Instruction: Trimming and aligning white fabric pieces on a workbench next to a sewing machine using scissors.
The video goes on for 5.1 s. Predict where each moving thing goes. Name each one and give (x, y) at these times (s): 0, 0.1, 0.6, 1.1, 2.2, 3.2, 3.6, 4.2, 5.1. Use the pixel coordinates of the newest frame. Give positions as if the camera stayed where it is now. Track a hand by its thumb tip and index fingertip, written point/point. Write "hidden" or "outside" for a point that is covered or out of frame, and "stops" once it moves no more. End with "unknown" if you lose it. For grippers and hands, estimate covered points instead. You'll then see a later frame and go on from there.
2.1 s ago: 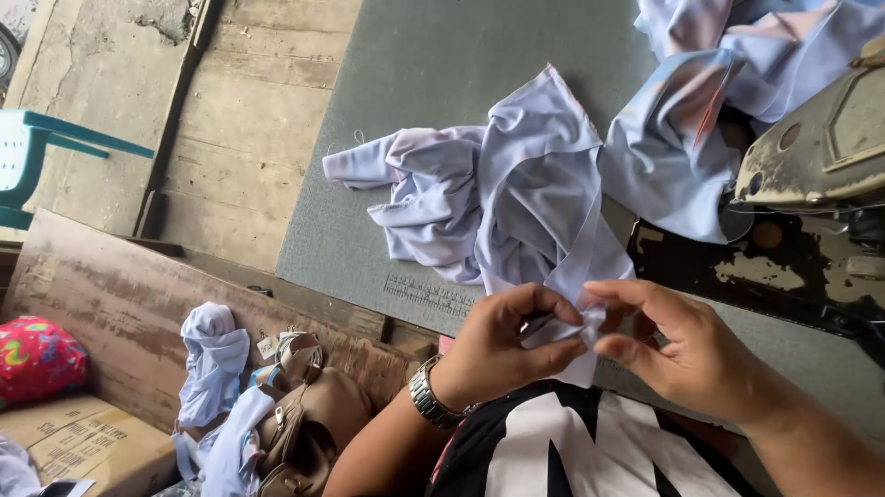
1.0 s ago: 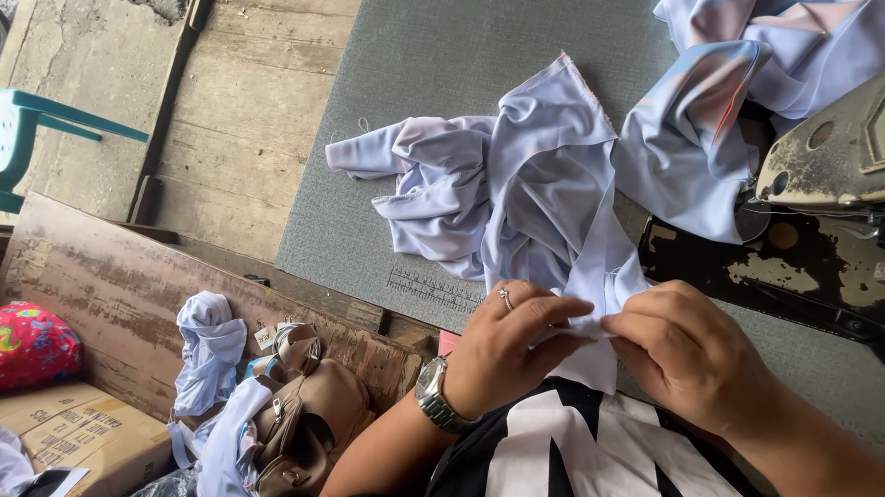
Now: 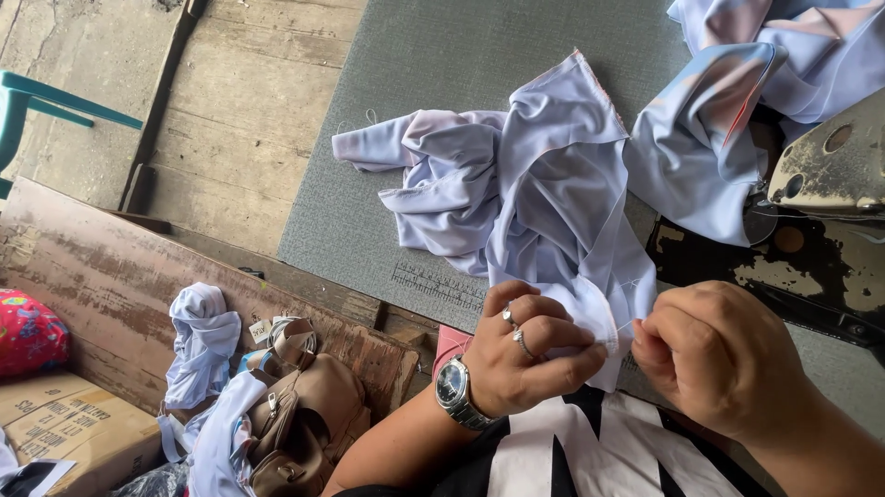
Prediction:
small pale lavender fabric piece: (606, 366) (606, 369) (602, 368) hidden hidden (591, 354) (596, 367) stops
left hand: (591, 337)/(600, 355) (604, 350)/(611, 359) (598, 340)/(592, 358) (592, 348)/(589, 365) (604, 363)/(599, 382) (584, 316)/(591, 285) (592, 327)/(595, 276) (598, 338)/(590, 272) (606, 338)/(596, 338)
right hand: (640, 325)/(656, 321) (641, 349)/(649, 343) (655, 345)/(643, 328) (621, 373)/(612, 316) (641, 386)/(636, 386) (655, 313)/(648, 292) (622, 343)/(648, 326) (615, 347)/(652, 339) (630, 353)/(638, 327)

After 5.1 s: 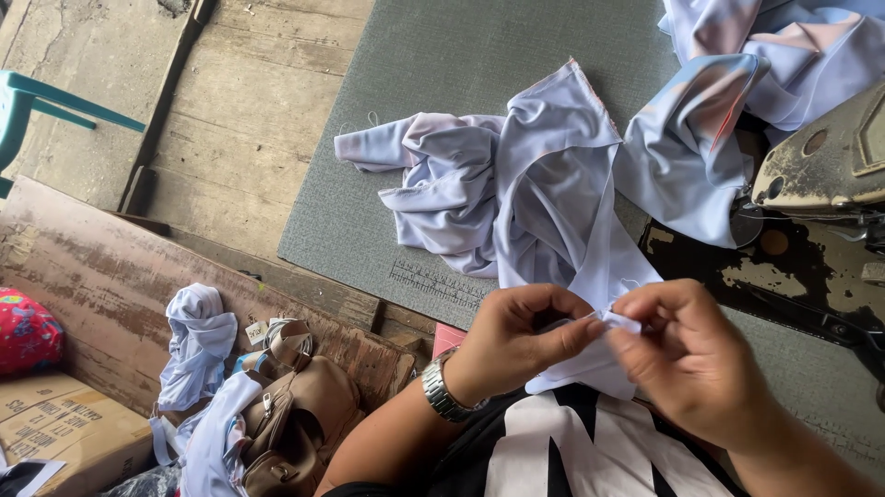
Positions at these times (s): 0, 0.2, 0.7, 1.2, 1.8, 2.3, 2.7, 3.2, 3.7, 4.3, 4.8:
large pale lavender garment: (514, 193) (511, 184) (500, 164) (508, 178) (498, 189) stops
small pale lavender fabric piece: (588, 366) (572, 354) (541, 256) (661, 301) (664, 311) (651, 294) (647, 273) (649, 271) (645, 272) (639, 269) (635, 269)
small dark thread snips: hidden hidden hidden hidden hidden (670, 310) (642, 302) (640, 302) (698, 324) (673, 320) (674, 319)
left hand: (597, 330)/(587, 331) (520, 258)/(525, 249) (513, 240)/(508, 238) (587, 308)/(575, 300) (610, 281)/(616, 279) (618, 306)/(619, 298) (620, 306)/(616, 296) (617, 300)/(620, 298) (620, 312)/(613, 310) (613, 317)/(614, 316) (616, 318)/(607, 307)
right hand: (620, 346)/(628, 320) (585, 274)/(591, 251) (541, 254)/(548, 241) (649, 249)/(649, 242) (743, 326)/(761, 289) (674, 321)/(679, 293) (655, 313)/(659, 295) (643, 318)/(660, 297) (650, 321)/(645, 284) (647, 303)/(654, 297) (642, 312)/(642, 306)

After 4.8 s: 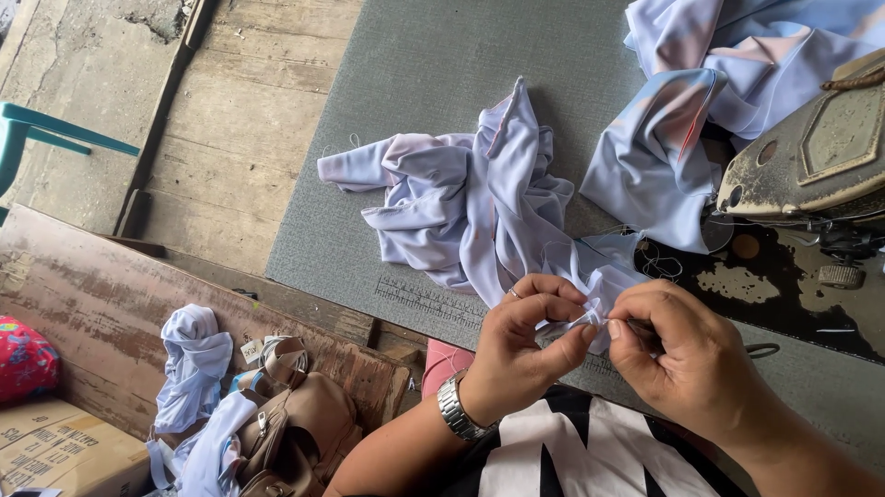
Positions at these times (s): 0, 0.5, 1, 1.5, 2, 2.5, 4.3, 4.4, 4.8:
large pale lavender garment: (477, 207) (478, 208) (478, 204) (477, 206) (480, 208) (480, 209) (523, 68) (554, 1) (463, 148)
small pale lavender fabric piece: (613, 283) (626, 288) (628, 288) (628, 287) (615, 275) (640, 324) hidden hidden (718, 354)
small dark thread snips: (647, 333) (630, 326) (621, 323) (612, 319) (644, 332) (779, 346) hidden hidden hidden
left hand: (592, 333)/(584, 322) (590, 326)/(591, 320) (593, 327)/(590, 319) (592, 322)/(593, 318) (596, 327)/(593, 319) (500, 302)/(497, 297) unknown
right hand: (617, 327)/(617, 321) (642, 343)/(631, 311) (626, 335)/(633, 317) (614, 338)/(632, 311) (614, 331)/(610, 304) (726, 369)/(724, 313) outside outside/(737, 2) (668, 309)/(679, 283)

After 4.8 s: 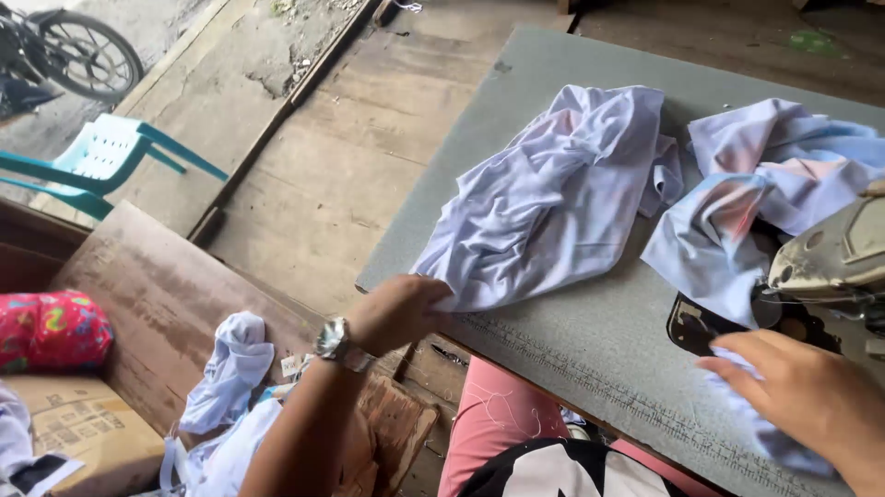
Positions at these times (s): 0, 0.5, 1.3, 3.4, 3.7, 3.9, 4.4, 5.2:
large pale lavender garment: (546, 200) (564, 202) (554, 199) (347, 190) (500, 274) (547, 320) (540, 294) (537, 310)
small pale lavender fabric piece: (761, 407) (840, 395) stops
left hand: (444, 312)/(438, 310) (500, 187)/(493, 204) (482, 193)/(475, 208) unknown
right hand: (711, 368)/(722, 347) (626, 389)/(633, 353) (595, 373)/(599, 354) (631, 339)/(616, 340) outside (708, 450)/(715, 444) (613, 374)/(603, 344) (604, 437)/(603, 413)

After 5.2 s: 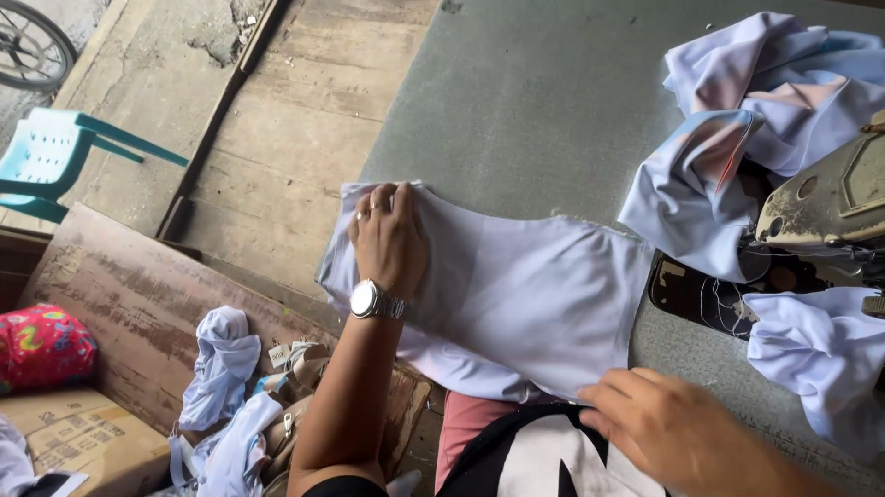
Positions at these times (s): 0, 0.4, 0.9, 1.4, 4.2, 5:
large pale lavender garment: (505, 297) (494, 317) (399, 352) (494, 284) (514, 274) (488, 280)
small pale lavender fabric piece: (819, 356) (819, 356) (819, 356) (819, 356) outside outside
left hand: (410, 207)/(409, 191) (387, 203)/(393, 194) (152, 261)/(173, 245) (440, 139)/(431, 126) (474, 213)/(456, 174) (471, 215)/(453, 175)
right hand: (583, 423)/(581, 396) (597, 276)/(594, 268) (583, 438)/(578, 439) (629, 341)/(614, 314) outside outside

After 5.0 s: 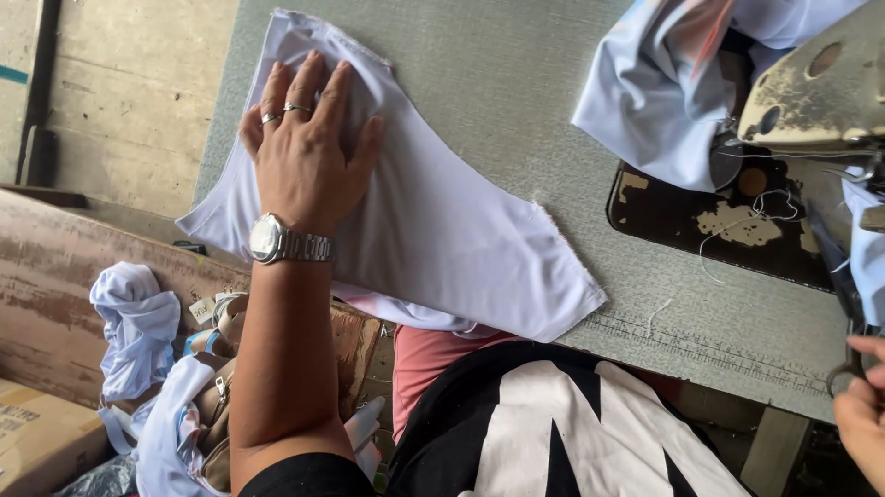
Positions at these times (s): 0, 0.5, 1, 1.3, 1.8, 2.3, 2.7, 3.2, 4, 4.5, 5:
large pale lavender garment: (401, 221) (401, 221) (401, 221) (401, 221) (401, 221) (401, 221) (401, 221) (401, 221) (401, 221) (471, 249) (495, 271)
large black scissors: (841, 283) (738, 409) (666, 370) (677, 377) (653, 353) (650, 338) (645, 326) (627, 299) (627, 287) (621, 250) (615, 294)
left hand: (378, 124)/(346, 65) (376, 124)/(342, 68) (377, 123)/(344, 70) (380, 122)/(346, 67) (381, 123)/(347, 67) (381, 128)/(350, 71) (383, 128)/(351, 73) (385, 129)/(350, 73) (383, 129)/(350, 74) (532, 237)/(524, 155) (553, 208)/(563, 172)
right hand: (863, 396)/(844, 350) (755, 494)/(743, 458) (658, 434)/(670, 417) (672, 448)/(687, 428) (644, 429)/(667, 411) (652, 426)/(673, 419) (645, 409)/(661, 390) (619, 384)/(643, 366) (625, 364)/(647, 351) (563, 307)/(571, 253) (573, 322)/(597, 265)

